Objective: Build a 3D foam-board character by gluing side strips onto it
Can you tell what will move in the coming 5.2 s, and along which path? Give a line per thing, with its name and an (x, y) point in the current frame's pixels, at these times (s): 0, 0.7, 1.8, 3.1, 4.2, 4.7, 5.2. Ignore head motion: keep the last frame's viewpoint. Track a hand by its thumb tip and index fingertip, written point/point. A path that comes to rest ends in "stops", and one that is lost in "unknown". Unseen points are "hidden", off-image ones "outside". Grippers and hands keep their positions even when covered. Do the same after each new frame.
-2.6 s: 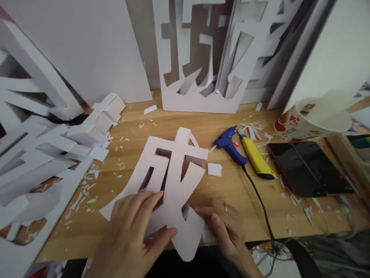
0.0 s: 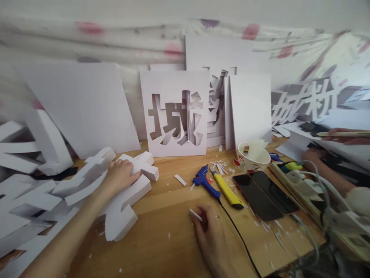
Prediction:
small square white foam piece: (196, 215) (188, 213) (180, 204) (188, 234) hidden (177, 257) (165, 263)
yellow utility knife: (227, 191) (227, 191) (220, 183) (206, 244) (215, 221) (203, 263) (225, 235)
left hand: (140, 170)/(131, 174) (130, 171)/(125, 170) (180, 199)/(181, 200) (182, 220)/(185, 240) unknown
right hand: (195, 213)/(195, 208) (192, 218)/(192, 214) (219, 185)/(218, 182) (194, 266)/(199, 242) (207, 232)/(207, 235) outside/(196, 266) (221, 249)/(213, 250)

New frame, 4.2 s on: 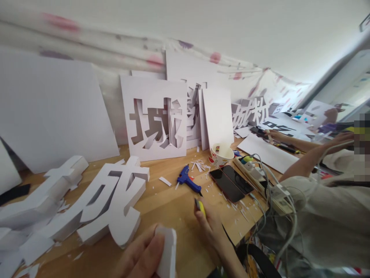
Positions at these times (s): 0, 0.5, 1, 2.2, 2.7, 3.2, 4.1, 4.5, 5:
3D white foam-board character 成: (113, 199) (113, 199) (113, 199) (113, 199) (113, 199) (113, 199) (115, 198) (119, 204) (128, 211)
small square white foam piece: hidden (177, 239) (169, 245) (171, 209) (176, 206) (176, 214) stops
yellow utility knife: (201, 208) (196, 241) (210, 217) (212, 195) (216, 197) stops
right hand: (197, 216)/(196, 222) (191, 269)/(190, 246) (209, 224)/(202, 231) (212, 196)/(212, 191) unknown

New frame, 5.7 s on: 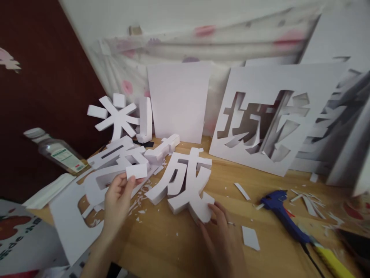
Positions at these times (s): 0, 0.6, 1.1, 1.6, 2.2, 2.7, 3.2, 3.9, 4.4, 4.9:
3D white foam-board character 成: (186, 181) (175, 178) stops
yellow utility knife: (332, 262) (332, 262) (332, 262) (332, 262) (332, 262) (332, 262) (332, 262) (332, 262) (343, 277) outside
rectangular white foam strip: (137, 171) (247, 226) (246, 223) (245, 227) (245, 230) (249, 234) (248, 237) (248, 236) (245, 230) (247, 224)
left hand: (134, 176)/(135, 173) (235, 227)/(240, 229) (238, 219)/(239, 224) (238, 223)/(241, 224) (235, 221)/(244, 222) (234, 220)/(245, 223) (229, 222)/(243, 223) (229, 223)/(241, 225) (234, 220)/(241, 221) (238, 220)/(235, 224)
right hand: (204, 218)/(208, 205) (259, 240)/(253, 241) (260, 233)/(251, 225) (263, 235)/(253, 226) (254, 241)/(256, 233) (258, 240)/(257, 232) (259, 245)/(256, 234) (260, 242)/(257, 234) (330, 274)/(330, 261) outside

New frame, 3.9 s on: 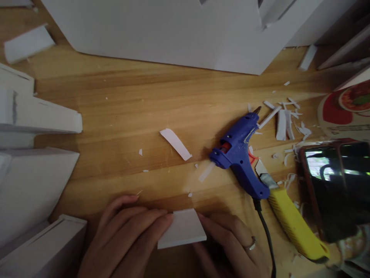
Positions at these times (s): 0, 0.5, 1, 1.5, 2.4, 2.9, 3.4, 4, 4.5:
yellow utility knife: (295, 222) (287, 217) (293, 212) (256, 224) (189, 246) (188, 249) outside outside hidden
rectangular white foam strip: (183, 229) (180, 227) (180, 224) (180, 217) (181, 217) (182, 224) (158, 258) hidden hidden
left hand: (144, 237)/(171, 221) (152, 232)/(169, 222) (158, 234)/(162, 218) (158, 223)/(161, 215) (159, 224)/(164, 215) (150, 228)/(166, 220) (137, 266)/(138, 264) unknown
right hand: (199, 231)/(196, 218) (287, 246)/(297, 235) (302, 270)/(305, 231) unknown

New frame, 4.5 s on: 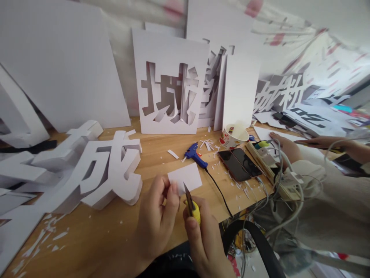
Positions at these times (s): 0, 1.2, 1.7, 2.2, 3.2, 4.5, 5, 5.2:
yellow utility knife: (194, 211) (195, 212) (199, 220) (198, 216) (200, 216) (195, 215) stops
rectangular white foam strip: (185, 178) (186, 177) (181, 166) (186, 173) (189, 176) (177, 195) (174, 196) (174, 197)
left hand: (172, 184)/(175, 199) (174, 184)/(175, 201) (167, 173)/(166, 193) (173, 180)/(173, 198) (176, 185)/(175, 202) (160, 200)/(160, 219) stops
right hand: (188, 219)/(182, 202) (190, 212)/(182, 212) (194, 223)/(188, 227) (195, 221)/(184, 219) (196, 217)/(186, 218) (196, 222)/(181, 203) (195, 218)/(180, 208) (194, 217)/(180, 210)

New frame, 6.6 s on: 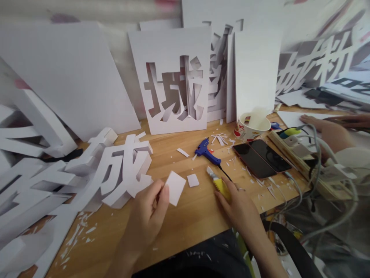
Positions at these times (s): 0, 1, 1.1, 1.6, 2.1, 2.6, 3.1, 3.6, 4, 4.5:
yellow utility knife: (220, 186) (217, 186) (216, 185) (216, 186) (216, 186) (223, 193) stops
rectangular white foam strip: (175, 188) (189, 171) (189, 171) (189, 171) (190, 168) (199, 177) (187, 170) stops
left hand: (166, 186)/(160, 206) (183, 171)/(182, 176) (183, 171)/(182, 177) (180, 171)/(182, 176) (184, 169)/(185, 172) (199, 180)/(197, 176) (181, 171)/(182, 170) stops
right hand: (219, 189)/(221, 179) (216, 190)/(217, 179) (216, 190)/(217, 179) (215, 190)/(217, 179) (214, 191)/(217, 179) (207, 179)/(205, 177) (202, 190)/(198, 182) (196, 193)/(194, 183) stops

